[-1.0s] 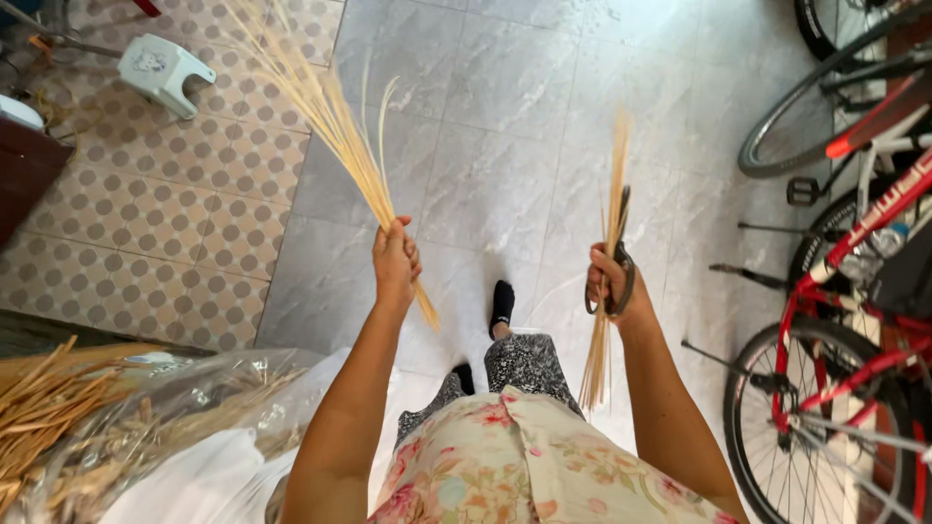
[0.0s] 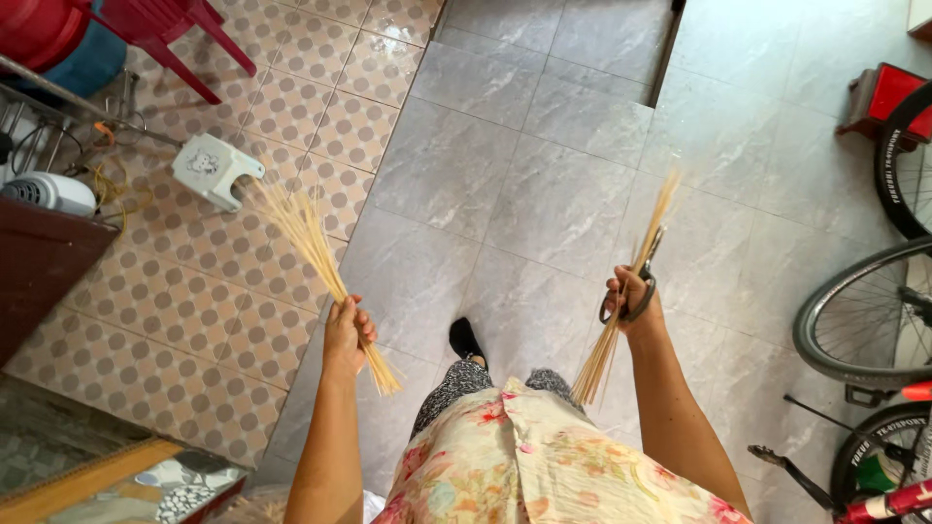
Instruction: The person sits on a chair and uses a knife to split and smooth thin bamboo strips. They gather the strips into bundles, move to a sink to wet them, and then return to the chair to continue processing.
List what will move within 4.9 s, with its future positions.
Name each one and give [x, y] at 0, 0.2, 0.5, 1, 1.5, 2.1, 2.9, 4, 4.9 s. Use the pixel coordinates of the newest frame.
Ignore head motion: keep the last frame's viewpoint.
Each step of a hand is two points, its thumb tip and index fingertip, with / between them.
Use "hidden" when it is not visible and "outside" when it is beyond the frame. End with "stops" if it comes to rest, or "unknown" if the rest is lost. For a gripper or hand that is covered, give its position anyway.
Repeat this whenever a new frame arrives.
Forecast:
thick fanned bundle of bamboo strips: [326, 269] [340, 203] [340, 137] [321, 23] outside outside outside outside outside
slim bundle of bamboo strips: [625, 294] [634, 252] [647, 180] [629, 19] outside outside outside outside outside
black scissors: [636, 287] [642, 254] [651, 185] [627, 31] outside outside outside outside outside
left hand: [348, 298]/[358, 301] [350, 216]/[360, 221] [348, 148]/[358, 154] [339, 52]/[348, 59] outside outside outside outside outside
right hand: [618, 267]/[621, 266] [626, 236]/[629, 237] [640, 162]/[638, 171] [615, 10]/[616, 15] outside outside outside outside outside

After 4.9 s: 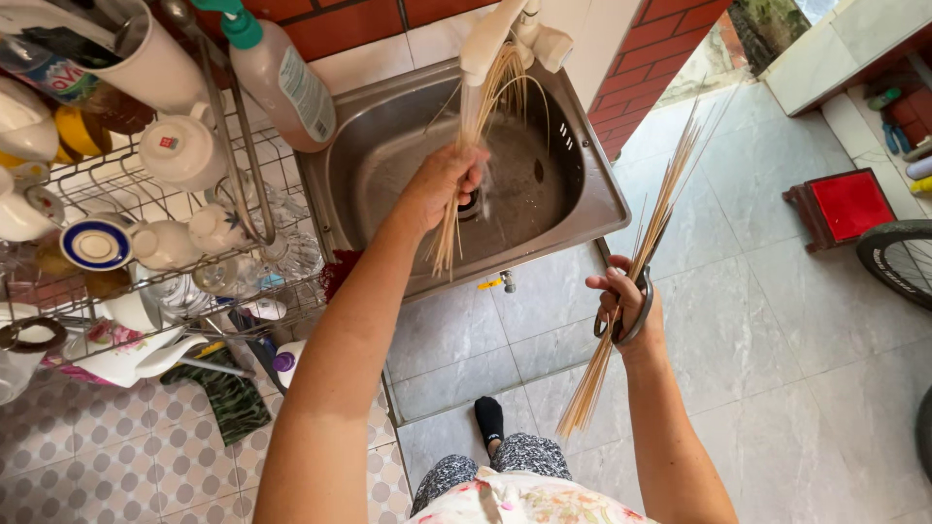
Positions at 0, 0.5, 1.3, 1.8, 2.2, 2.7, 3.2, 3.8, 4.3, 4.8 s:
thick fanned bundle of bamboo strips: [466, 146] [464, 118] [414, 183] [429, 213] [398, 223] [395, 229] [389, 236] [415, 293] [647, 439] [475, 465]
slim bundle of bamboo strips: [633, 274] [630, 309] [619, 261] [628, 132] [584, 108] [578, 100] [578, 103] [710, 332] outside outside
black scissors: [635, 295] [633, 326] [622, 283] [630, 132] [584, 76] [588, 72] [593, 70] [705, 354] outside outside
left hand: [477, 153]/[486, 159] [485, 121]/[494, 111] [399, 221]/[394, 237] [393, 248]/[395, 272] [368, 262]/[376, 286] [365, 275]/[373, 298] [365, 280]/[379, 300] [369, 401]/[386, 401] [562, 500]/[568, 498] [516, 463]/[505, 461]
right hand: [614, 272]/[612, 260] [611, 301]/[610, 290] [603, 253]/[600, 249] [618, 92]/[627, 90] [563, 53]/[589, 51] [569, 48]/[586, 46] [587, 36]/[581, 42] [695, 318]/[681, 319] outside outside

